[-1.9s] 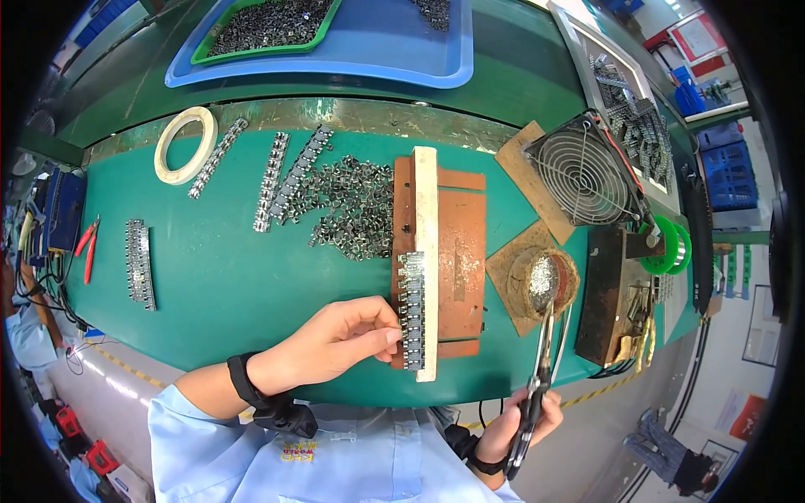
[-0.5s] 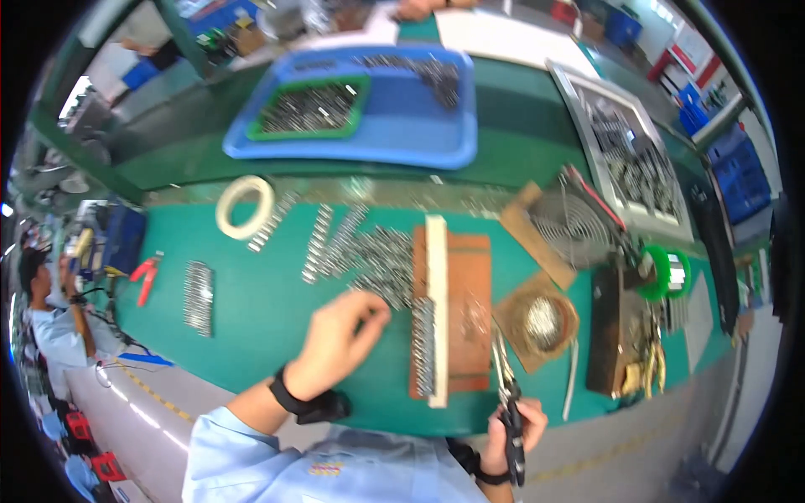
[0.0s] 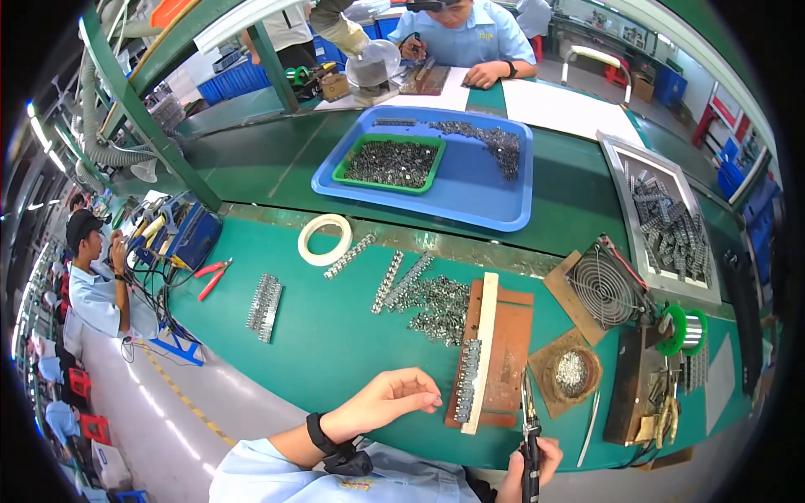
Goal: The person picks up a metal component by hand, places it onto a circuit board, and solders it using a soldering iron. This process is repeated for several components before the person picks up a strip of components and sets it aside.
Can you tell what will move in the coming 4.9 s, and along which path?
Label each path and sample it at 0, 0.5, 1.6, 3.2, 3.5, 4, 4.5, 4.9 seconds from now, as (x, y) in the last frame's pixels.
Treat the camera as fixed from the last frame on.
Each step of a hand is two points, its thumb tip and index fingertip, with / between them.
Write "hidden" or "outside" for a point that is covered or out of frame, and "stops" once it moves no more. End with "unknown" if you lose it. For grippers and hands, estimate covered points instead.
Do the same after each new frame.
black soldering iron with solder feed tube: (531, 440) (529, 437) (517, 468) (496, 466) (508, 467) (496, 468) (501, 468) (553, 451)
small metal component: (439, 402) (445, 397) (454, 399) hidden (458, 399) stops
left hand: (432, 397)/(435, 395) (440, 396)/(440, 388) (452, 401)/(449, 390) unknown
right hand: (514, 451)/(536, 439) (508, 454)/(537, 440) (501, 494)/(533, 470) (480, 487)/(507, 467) (490, 492)/(522, 471) (482, 490)/(509, 469) (485, 494)/(517, 470) (530, 466)/(560, 455)

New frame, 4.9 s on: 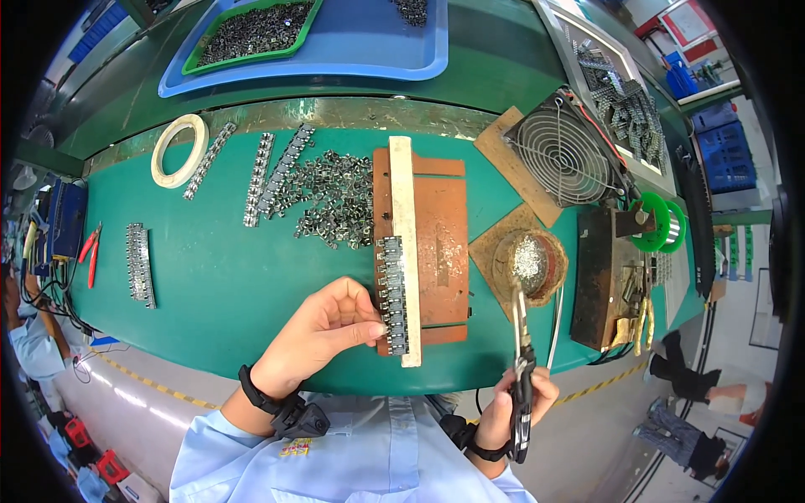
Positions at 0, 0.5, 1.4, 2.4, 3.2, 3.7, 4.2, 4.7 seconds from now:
black soldering iron with solder feed tube: (523, 371) (495, 353) (486, 349) (485, 348) (473, 408) (458, 404) (460, 404) (468, 404)
small metal component: hidden hidden (363, 338) (385, 340) stops
left hand: (383, 332)/(372, 316) (344, 307)/(342, 300) (351, 348)/(354, 334) (381, 339)/(375, 326) stops
right hand: (501, 394)/(532, 372) (480, 379)/(508, 348) (465, 376)/(496, 347) (463, 374)/(496, 347) (463, 443)/(496, 408) (449, 432)/(478, 405) (449, 433)/(479, 405) (459, 435)/(486, 406)

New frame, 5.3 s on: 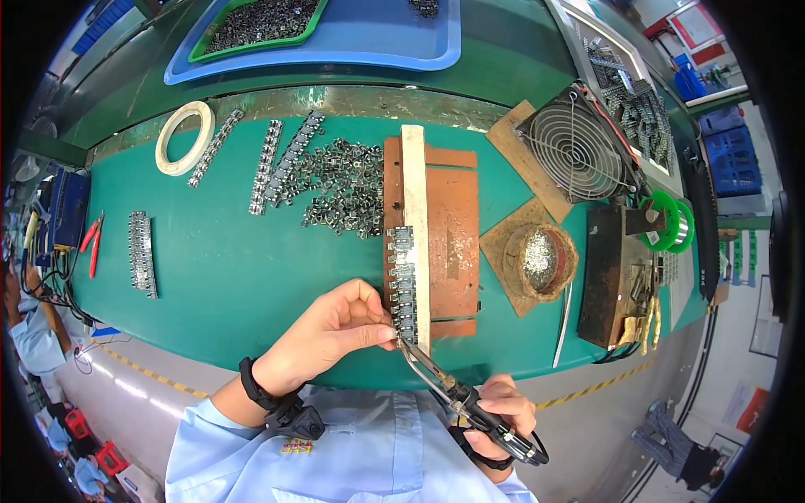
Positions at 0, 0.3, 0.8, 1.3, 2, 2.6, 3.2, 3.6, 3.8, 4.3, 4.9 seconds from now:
black soldering iron with solder feed tube: (468, 402) (467, 401) (527, 357) (503, 338) (496, 338) (492, 338) (496, 338) (499, 338) (499, 339) (498, 338) (504, 346)
small metal component: hidden hidden hidden hidden hidden (333, 255) (367, 327) (392, 341) stops
left hand: (390, 330)/(380, 316) (389, 329)/(379, 315) (389, 330)/(382, 315) (384, 323)/(381, 315) (329, 238)/(330, 229) (322, 262)/(322, 250) (359, 336)/(358, 327) (383, 340)/(379, 325) (388, 346)/(381, 326) stops
right hand: (459, 431)/(485, 403) (461, 432)/(490, 401) (503, 375)/(537, 351) (482, 364)/(514, 337) (479, 361)/(506, 336) (473, 357)/(500, 334) (477, 358)/(505, 335) (480, 359)/(508, 335) (479, 362)/(509, 337) (480, 363)/(509, 337) (485, 374)/(514, 344)

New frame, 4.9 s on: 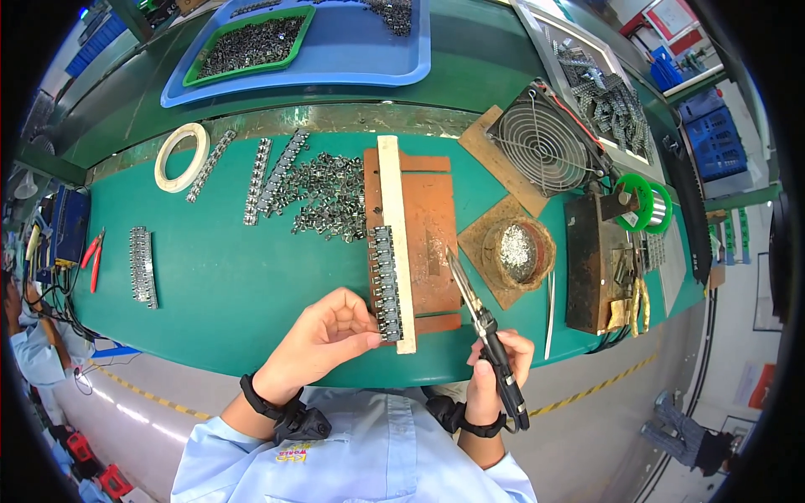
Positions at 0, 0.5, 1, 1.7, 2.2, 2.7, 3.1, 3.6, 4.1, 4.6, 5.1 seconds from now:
black soldering iron with solder feed tube: (491, 337) (464, 408) (454, 401) (454, 398) (456, 400) (453, 402) (524, 346) (490, 341) (488, 340) (493, 338) (496, 342)
right hand: (474, 365)/(501, 335) (453, 436)/(486, 407) (447, 434)/(473, 403) (451, 431)/(474, 399) (452, 430)/(473, 400) (449, 432)/(472, 403) (505, 363)/(539, 351) (487, 375)/(504, 340) (488, 371)/(500, 337) (492, 366)/(503, 333) (496, 366)/(506, 334)

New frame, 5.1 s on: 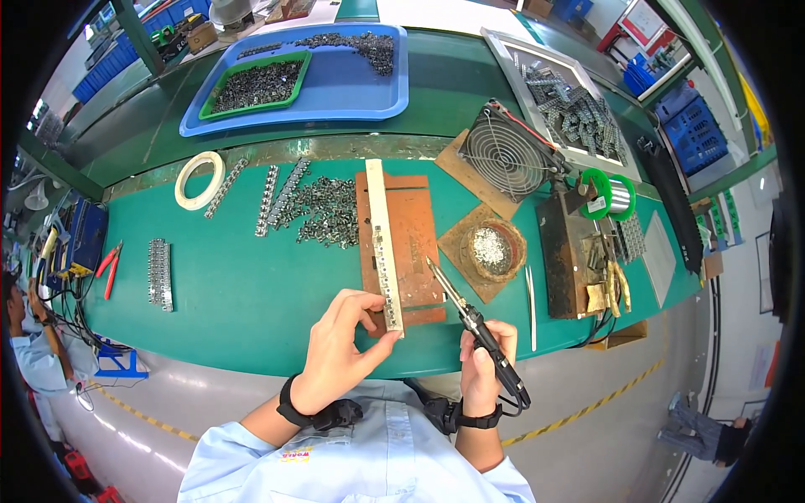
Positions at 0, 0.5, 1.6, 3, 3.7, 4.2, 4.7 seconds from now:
narrow gray circuit board strip: (385, 279) (384, 278) (379, 275) (387, 259) (359, 275) (163, 267) (170, 272)
left hand: (391, 333)/(381, 305) (389, 333)/(381, 304) (384, 329)/(373, 306) (388, 307)/(380, 277) (361, 327)/(365, 295) (182, 307)/(176, 289) (220, 306)/(214, 283)
right hand: (479, 349)/(488, 323) (481, 350)/(488, 325) (466, 338)/(482, 319) (466, 335)/(485, 315) (465, 332)/(481, 314) (473, 331)/(486, 314) (466, 331)/(481, 313)

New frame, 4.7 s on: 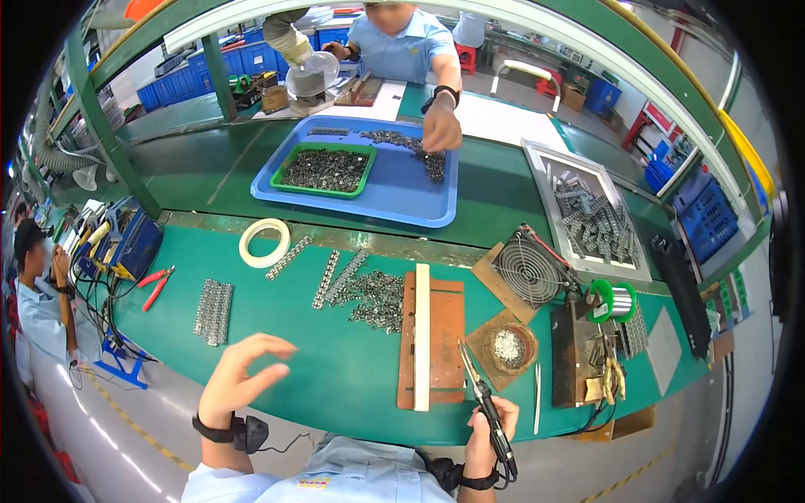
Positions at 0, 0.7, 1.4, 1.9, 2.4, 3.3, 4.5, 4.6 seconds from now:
black soldering iron with solder feed tube: (487, 406) (486, 408) (490, 406) (462, 382) (471, 388) (470, 382) (447, 391) (447, 390)
narrow gray circuit board strip: (347, 275) (346, 271) (399, 303) (425, 371) (421, 396) (405, 354) (412, 358) (412, 358)
left hand: (277, 357)/(275, 337) (333, 294)/(328, 285) (373, 323)/(381, 306) (411, 404)/(417, 389) (403, 387)/(409, 380) (402, 358)/(398, 351) (412, 364)/(403, 353) (412, 364)/(403, 354)
right hand: (479, 412)/(494, 399) (477, 417)/(495, 404) (476, 416)/(501, 404) (427, 402)/(450, 385) (430, 409)/(468, 385) (433, 399)/(460, 383) (411, 422)/(428, 401) (411, 421)/(428, 401)

